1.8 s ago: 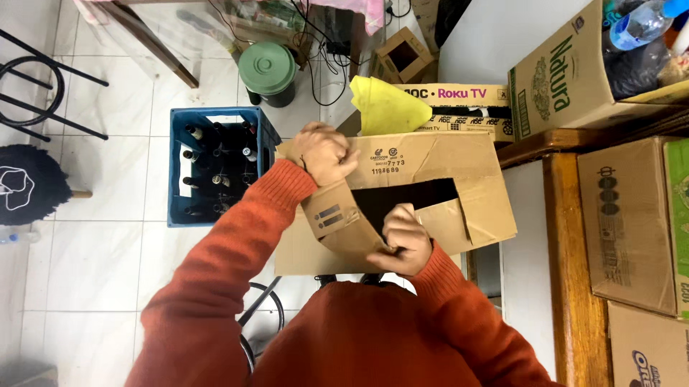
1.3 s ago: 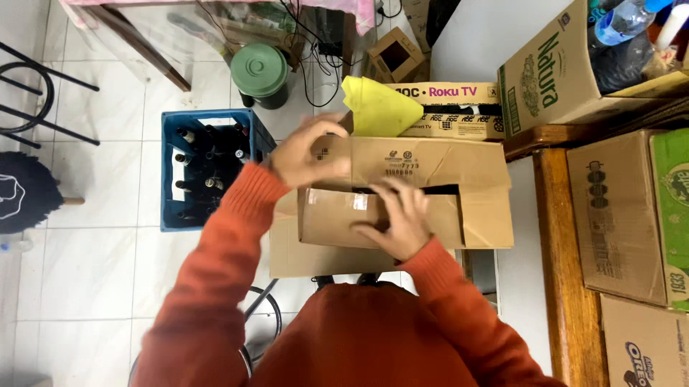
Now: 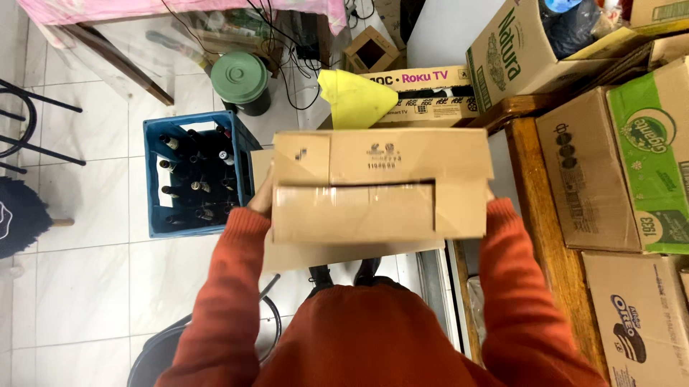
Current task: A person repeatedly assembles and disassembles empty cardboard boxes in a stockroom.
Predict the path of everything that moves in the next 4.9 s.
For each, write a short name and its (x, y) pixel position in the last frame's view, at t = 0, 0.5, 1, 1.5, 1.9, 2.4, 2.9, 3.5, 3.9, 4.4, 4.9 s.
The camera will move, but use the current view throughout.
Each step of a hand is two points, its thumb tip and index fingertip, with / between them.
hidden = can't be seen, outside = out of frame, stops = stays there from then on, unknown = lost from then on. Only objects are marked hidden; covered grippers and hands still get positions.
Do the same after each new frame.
brown Billiken cardboard box: (379, 185) (368, 199) (371, 179) (364, 176) (356, 186) (366, 183) (356, 189) (368, 178) (359, 175) (360, 190) (367, 194)
left hand: (268, 146)/(294, 161) (262, 217)/(257, 184) (314, 240)/(262, 190) (301, 229)/(286, 214) (267, 220)/(264, 217) (352, 173)/(340, 152) (389, 193)/(382, 163) (395, 130)/(389, 130) (396, 128)/(388, 129) (325, 176)/(321, 173) (334, 163)/(316, 172)
right hand: (517, 168)/(468, 169) (473, 183)/(458, 183) (469, 223)/(465, 197) (356, 225)/(356, 134) (348, 200)/(354, 165) (386, 197)/(375, 178) (413, 184)/(429, 148) (458, 185)/(457, 164) (406, 184)/(403, 167) (377, 205)/(402, 188) (326, 215)/(345, 217)

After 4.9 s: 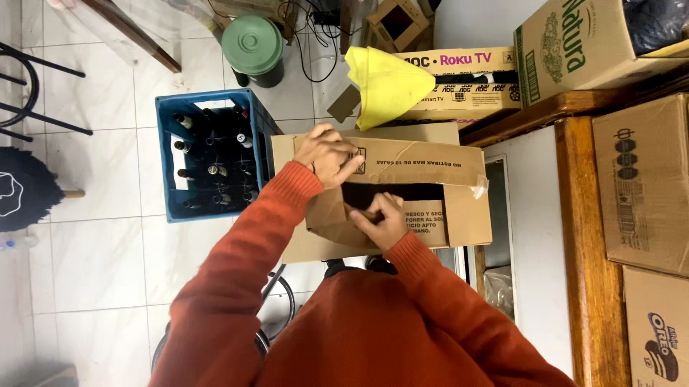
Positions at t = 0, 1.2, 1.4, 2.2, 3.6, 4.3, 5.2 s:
brown Billiken cardboard box: (396, 193) (392, 192) (401, 198) (472, 20) (470, 30) (502, 87) (502, 87)
left hand: (363, 159)/(342, 166) (324, 184)/(289, 160) (331, 188)/(309, 164) (387, 102)/(349, 54) (401, 97)/(359, 64) (522, 336)/(545, 314) outside
right hand: (352, 213)/(371, 216) (472, 200)/(499, 188) (482, 195)/(490, 193) (564, 64)/(570, 73) (523, 78)/(553, 60) (565, 306)/(552, 271) outside

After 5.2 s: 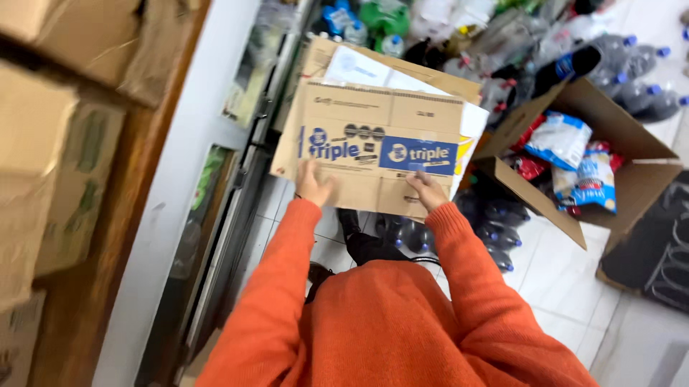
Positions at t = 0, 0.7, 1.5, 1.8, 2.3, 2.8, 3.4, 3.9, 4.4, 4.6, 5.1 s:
brown and blue Triple cardboard box: (379, 148) (371, 154) outside outside outside outside outside outside outside outside outside
left hand: (337, 175)/(317, 157) (304, 169)/(285, 177) outside outside outside outside outside outside outside outside outside
right hand: (403, 175)/(413, 170) (443, 148)/(454, 161) (232, 278)/(237, 263) outside/(194, 384) outside outside outside outside outside outside outside

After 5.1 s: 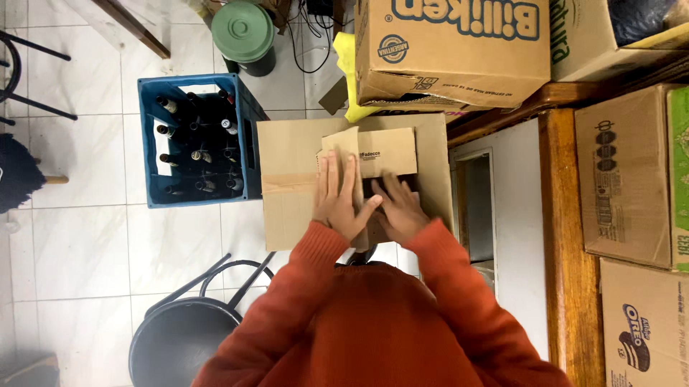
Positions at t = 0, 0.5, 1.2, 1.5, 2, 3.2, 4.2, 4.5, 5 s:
brown and blue Triple cardboard box: (379, 183) (373, 185) (369, 183) (368, 185) (367, 186) (367, 184) (364, 184) (367, 184) (379, 184)
left hand: (381, 199)/(352, 155) (373, 176)/(383, 147) (386, 155)/(378, 144) (369, 217)/(371, 180) (357, 183)/(338, 155) (328, 220)/(311, 180) (321, 219)/(316, 199) (323, 223)/(329, 207) (376, 213)/(356, 189)
right hand: (373, 212)/(371, 180) (385, 187)/(398, 145) (376, 207)/(373, 171) (376, 214)/(367, 193) (381, 225)/(394, 217) (444, 191)/(422, 199) (341, 194)/(353, 125) (357, 198)/(349, 170) (459, 168)/(463, 159)

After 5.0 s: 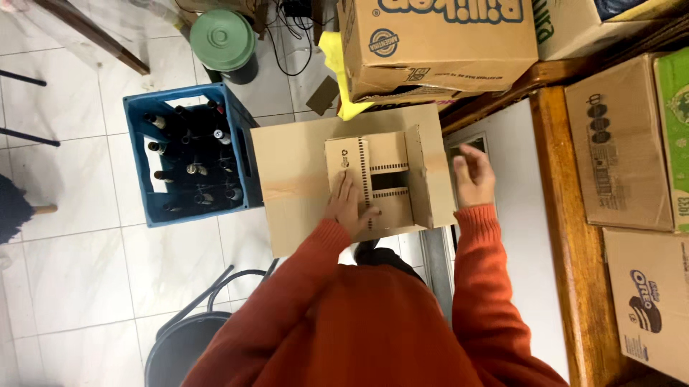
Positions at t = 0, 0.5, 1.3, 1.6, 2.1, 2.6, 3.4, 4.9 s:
brown and blue Triple cardboard box: (379, 181) (371, 181) (369, 182) (374, 180) (377, 183) (384, 180) (453, 191) outside
left hand: (379, 209)/(356, 188) (364, 162)/(367, 142) (370, 197)/(373, 181) (376, 207)/(365, 183) (382, 186)/(373, 173) (365, 187)/(335, 173) (417, 205)/(389, 177) outside
right hand: (458, 156)/(461, 147) (389, 189)/(388, 156) (376, 210)/(371, 189) (378, 210)/(362, 181) (380, 239)/(390, 230) (406, 166)/(413, 163) (482, 213)/(481, 201) outside

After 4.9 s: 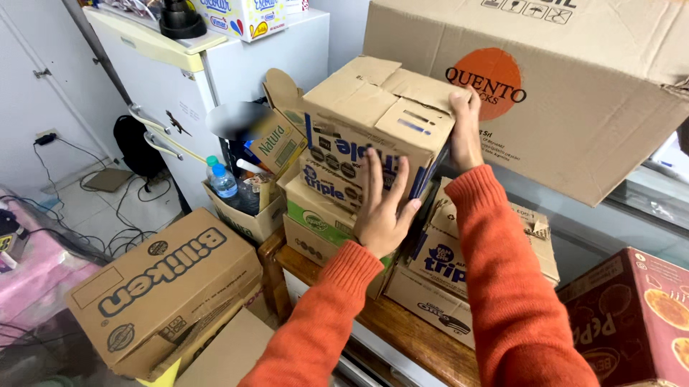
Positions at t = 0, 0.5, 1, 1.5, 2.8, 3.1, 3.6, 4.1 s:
left hand: (417, 198)/(405, 155) (424, 195)/(405, 150) (483, 303)/(492, 264) outside outside outside outside outside
right hand: (453, 89)/(469, 86) (458, 98)/(464, 100) (503, 271)/(473, 232) outside outside outside outside outside

